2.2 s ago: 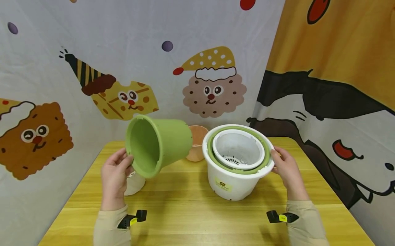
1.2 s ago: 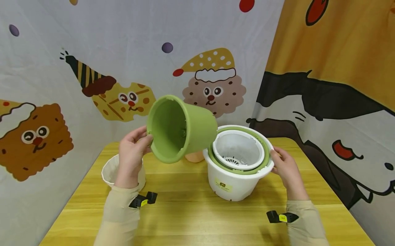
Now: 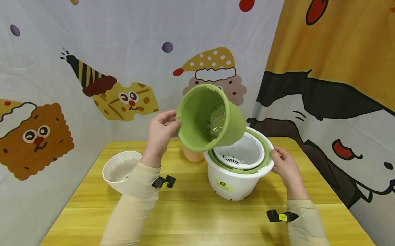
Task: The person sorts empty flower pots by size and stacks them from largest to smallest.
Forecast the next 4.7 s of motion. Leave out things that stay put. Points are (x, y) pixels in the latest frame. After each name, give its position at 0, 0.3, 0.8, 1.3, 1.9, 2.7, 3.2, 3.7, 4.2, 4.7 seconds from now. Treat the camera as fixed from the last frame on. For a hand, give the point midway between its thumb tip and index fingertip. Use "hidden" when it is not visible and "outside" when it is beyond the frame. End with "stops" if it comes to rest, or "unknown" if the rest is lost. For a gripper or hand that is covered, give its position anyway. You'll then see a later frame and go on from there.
small green flower pot: (211, 120) (220, 121) (227, 124) (230, 128) (233, 133) (236, 134) (241, 135) (241, 145) stops
left hand: (181, 117) (191, 115) (199, 117) (203, 119) (206, 121) (210, 120) (216, 120) (216, 122) (215, 124) (208, 131)

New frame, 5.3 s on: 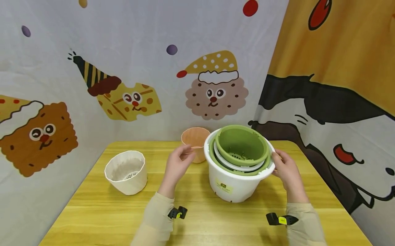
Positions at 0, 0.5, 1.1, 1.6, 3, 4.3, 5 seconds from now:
left hand: (194, 150) (187, 165) (178, 175) (167, 181) (122, 192) (108, 178) (110, 182)

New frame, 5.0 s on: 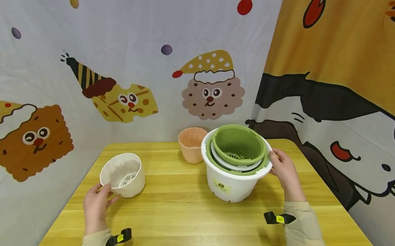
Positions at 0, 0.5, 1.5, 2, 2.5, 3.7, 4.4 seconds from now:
cream faceted flower pot: (123, 175) (124, 177) (132, 177) (139, 172) (147, 168) (175, 141) (194, 125)
left hand: (107, 185) (106, 192) (114, 192) (121, 185) (130, 179) (156, 150) (174, 134)

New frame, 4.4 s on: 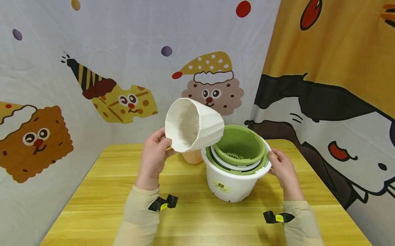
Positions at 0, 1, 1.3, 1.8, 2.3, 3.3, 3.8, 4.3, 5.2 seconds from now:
cream faceted flower pot: (193, 125) (219, 120) (226, 124) (232, 130) (236, 133) (239, 142) stops
left hand: (174, 134) (199, 123) (206, 122) (213, 125) (217, 127) (213, 121) (199, 126) (190, 127) (182, 133)

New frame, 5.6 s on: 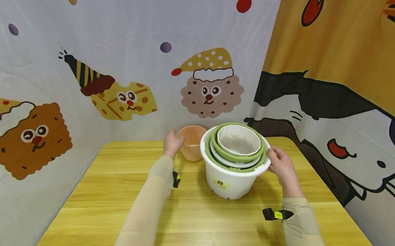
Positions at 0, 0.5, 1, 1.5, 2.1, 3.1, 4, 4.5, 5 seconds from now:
peach flower pot: (192, 143) (192, 143) (192, 143) (192, 143) (192, 144) (187, 146) (179, 133) (176, 119) (191, 105)
left hand: (181, 132) (181, 135) (184, 141) (184, 141) (182, 145) (174, 152) (167, 142) (162, 128) (175, 114)

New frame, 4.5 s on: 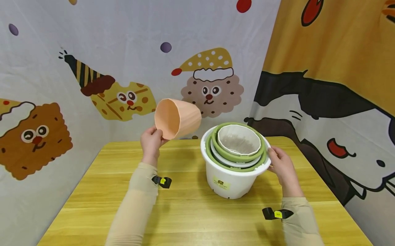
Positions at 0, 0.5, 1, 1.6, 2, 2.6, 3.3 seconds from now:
peach flower pot: (177, 119) (193, 105) (221, 105) (235, 122) (239, 127) (242, 130) (241, 134)
left hand: (163, 128) (175, 114) (198, 106) (215, 114) (218, 118) (220, 121) (220, 125)

